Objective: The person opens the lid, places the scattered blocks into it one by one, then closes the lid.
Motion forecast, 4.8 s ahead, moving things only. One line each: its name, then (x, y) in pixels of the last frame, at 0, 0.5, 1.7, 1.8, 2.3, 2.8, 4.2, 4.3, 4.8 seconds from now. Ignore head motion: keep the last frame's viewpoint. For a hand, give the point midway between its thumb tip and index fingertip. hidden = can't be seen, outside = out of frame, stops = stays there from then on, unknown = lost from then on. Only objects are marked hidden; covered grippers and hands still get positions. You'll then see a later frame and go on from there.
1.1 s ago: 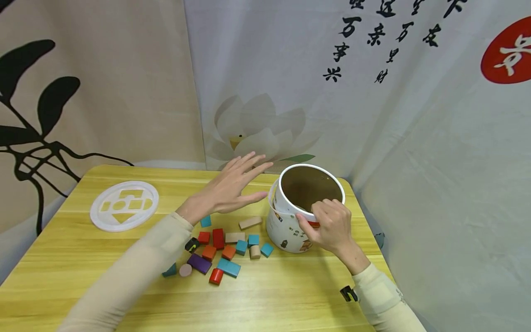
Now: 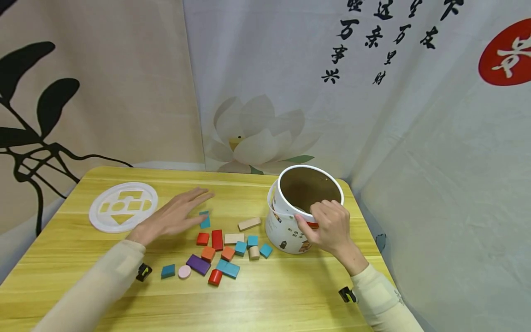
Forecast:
teal rectangular block: (204, 219) (204, 219) (196, 221) (196, 218) (208, 204) (233, 189) (306, 177) (307, 179) (310, 197)
left hand: (207, 204) (204, 216) (197, 222) (198, 219) (209, 206) (232, 192) (304, 180) (306, 181) (311, 186)

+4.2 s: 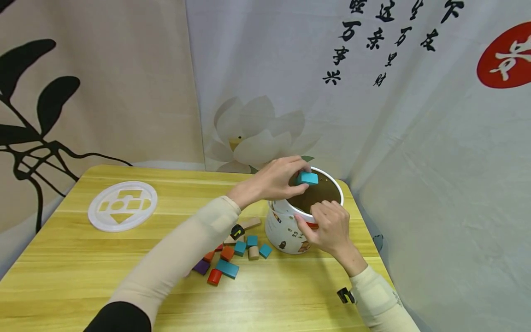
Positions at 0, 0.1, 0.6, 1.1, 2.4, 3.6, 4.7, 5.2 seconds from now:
teal rectangular block: (308, 178) (309, 180) (312, 197) hidden hidden hidden hidden hidden
red cube block: (202, 239) (202, 239) (202, 239) (202, 239) (202, 239) (202, 239) (198, 237) (203, 222)
left hand: (305, 180) (306, 182) (311, 186) (310, 182) (223, 213) (202, 238) (196, 239) (201, 226)

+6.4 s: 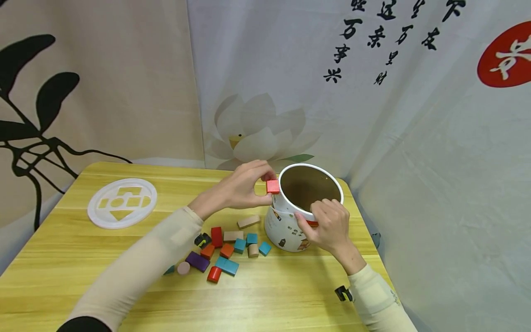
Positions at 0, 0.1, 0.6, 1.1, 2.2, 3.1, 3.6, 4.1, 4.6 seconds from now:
red cube block: (273, 187) (280, 185) (305, 180) (308, 188) hidden hidden hidden hidden hidden
left hand: (269, 190) (276, 188) (300, 182) (307, 181) (294, 181) (232, 198) (194, 230) (180, 260) (174, 270)

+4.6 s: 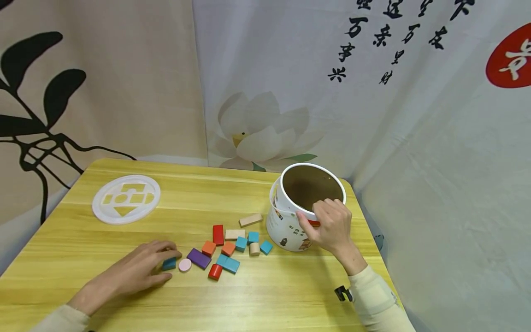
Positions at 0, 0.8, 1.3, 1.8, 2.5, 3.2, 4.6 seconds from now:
blue rounded block: (168, 264) (169, 263) (165, 254) (172, 226) (212, 194) (265, 174) (299, 202)
left hand: (176, 267) (173, 266) (170, 255) (176, 228) (214, 198) (268, 177) (309, 181)

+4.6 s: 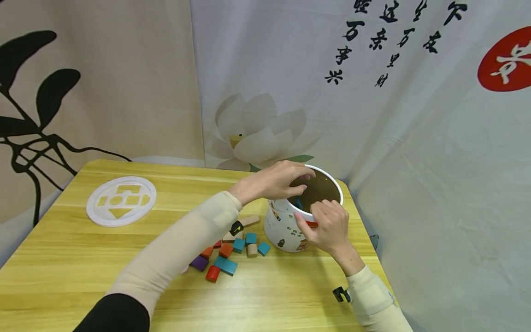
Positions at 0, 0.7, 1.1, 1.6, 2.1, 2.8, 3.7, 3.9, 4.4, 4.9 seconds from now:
orange rounded block: (207, 252) (207, 252) (207, 252) (207, 252) (207, 252) (207, 252) (206, 250) (207, 248) (216, 234) (239, 212)
left hand: (306, 182) (301, 184) (280, 186) (241, 203) (216, 232) (212, 250) (210, 250) (210, 247) (219, 235) (240, 214)

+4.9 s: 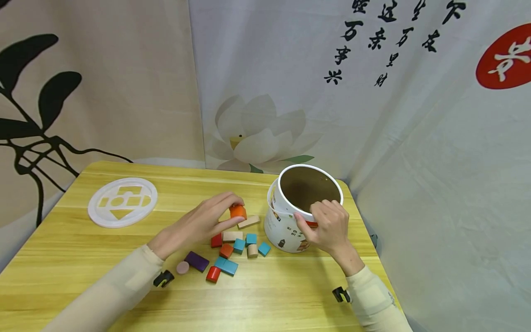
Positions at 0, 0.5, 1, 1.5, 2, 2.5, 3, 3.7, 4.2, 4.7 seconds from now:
orange rounded block: (238, 212) (265, 194) (292, 181) (307, 178) hidden hidden hidden hidden hidden hidden
left hand: (240, 214) (268, 196) (295, 181) (310, 179) (314, 182) (297, 184) (255, 199) (204, 237) (192, 263) (188, 268)

